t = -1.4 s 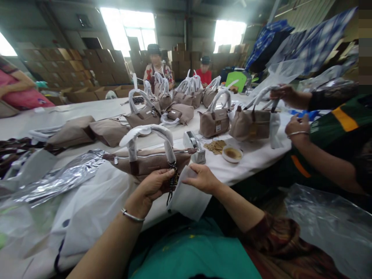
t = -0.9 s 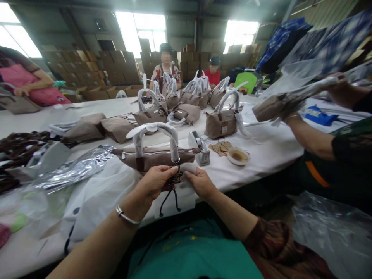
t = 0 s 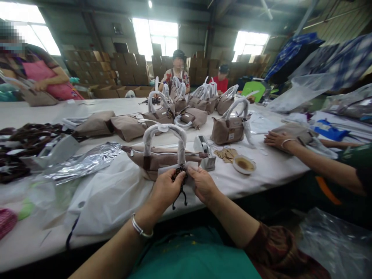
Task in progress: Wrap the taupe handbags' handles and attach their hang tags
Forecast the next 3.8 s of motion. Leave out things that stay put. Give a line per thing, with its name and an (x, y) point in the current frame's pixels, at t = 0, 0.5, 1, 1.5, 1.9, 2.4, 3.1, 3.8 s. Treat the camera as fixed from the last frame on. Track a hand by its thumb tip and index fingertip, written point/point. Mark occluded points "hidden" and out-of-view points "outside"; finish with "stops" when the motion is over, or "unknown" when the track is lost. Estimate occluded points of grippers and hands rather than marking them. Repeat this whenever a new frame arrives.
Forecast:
white wrapping sheet: (174, 170) (176, 175) (171, 198) (187, 197) (184, 194) (189, 198) (186, 203) (187, 200)
dark cord bag charm: (181, 178) (182, 183) (182, 185) (191, 195) (191, 199) (188, 180) (187, 177) (193, 194)
left hand: (185, 174)/(182, 180) (187, 188)/(181, 186) (167, 178)/(169, 180) (182, 179)/(185, 180) (187, 182)/(187, 180) (183, 180)/(184, 183) (183, 182)/(184, 182) (188, 186)/(188, 185)
right hand: (187, 168)/(184, 167) (178, 177)/(179, 173) (181, 178)/(179, 172) (178, 175)/(180, 175) (186, 171)/(184, 175) (181, 188)/(186, 174) (192, 180)/(190, 184) (191, 186)/(193, 190)

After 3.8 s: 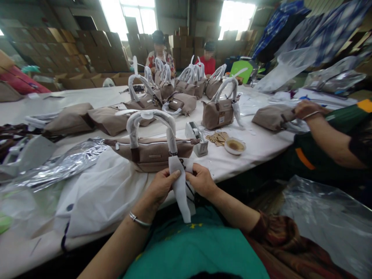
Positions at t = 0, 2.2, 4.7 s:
white wrapping sheet: (182, 186) (179, 185) (170, 168)
right hand: (185, 172)/(187, 176) (180, 161)/(181, 163) (170, 166)/(171, 172)

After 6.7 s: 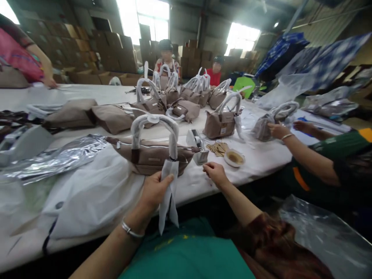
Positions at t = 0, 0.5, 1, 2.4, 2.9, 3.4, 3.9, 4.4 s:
white wrapping sheet: (169, 194) (169, 193) (169, 195) (172, 195) (172, 194) (172, 191) (170, 186) (169, 184)
left hand: (175, 174)/(173, 177) (174, 173)/(173, 177) (174, 175)/(172, 181) (176, 175)/(175, 175) (172, 198)/(174, 199) (172, 201)/(175, 199) (171, 195)/(170, 203) (171, 194)/(171, 199)
right hand: (203, 165)/(203, 168) (174, 171)/(174, 175) (168, 167)/(175, 174) (173, 169)/(180, 177) (179, 185)/(177, 192) (171, 191)/(170, 193) (189, 173)/(186, 173) unknown

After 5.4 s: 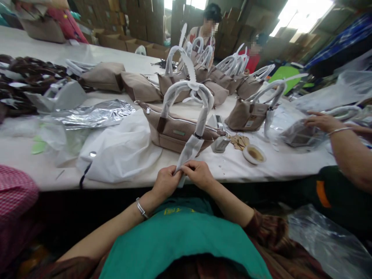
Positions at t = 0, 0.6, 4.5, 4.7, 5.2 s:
white wrapping sheet: (187, 157) (188, 153) (201, 160) stops
brown paper hang tag: hidden hidden (257, 122) (228, 149) hidden
left hand: (183, 170)/(181, 177) (181, 172)/(181, 177) (154, 115)/(134, 102) (160, 118)/(155, 107) (163, 122)/(171, 122)
right hand: (182, 167)/(180, 172) (178, 164)/(185, 172) (270, 88)/(261, 94) (215, 122)/(210, 124) (202, 134)/(200, 137)

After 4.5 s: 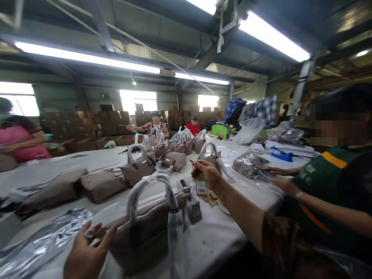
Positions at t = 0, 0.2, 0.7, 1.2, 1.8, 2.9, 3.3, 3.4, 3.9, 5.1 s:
taupe handbag with white-wrapped handles: (148, 232) (139, 240) (146, 237) (148, 234) (144, 241) (147, 231) stops
brown paper hang tag: (201, 187) (187, 229) hidden hidden hidden outside (139, 273) (140, 270) (137, 265) (142, 258)
left hand: (110, 225)/(89, 219) (113, 230)/(109, 218) (121, 227)/(132, 221) (123, 224)/(133, 216) (125, 226)/(131, 224) (134, 263)/(137, 267) (132, 258)/(137, 257) (132, 257)/(138, 255) (130, 255)/(133, 259) (134, 241)/(140, 242)
right hand: (194, 164)/(193, 166) (166, 207)/(165, 208) (166, 218)/(166, 222) (174, 211)/(177, 215) (152, 217)/(154, 222) (138, 249)/(132, 252) (139, 249)/(137, 247) (140, 246)/(138, 246) (134, 238)/(137, 246) (139, 233)/(143, 236)

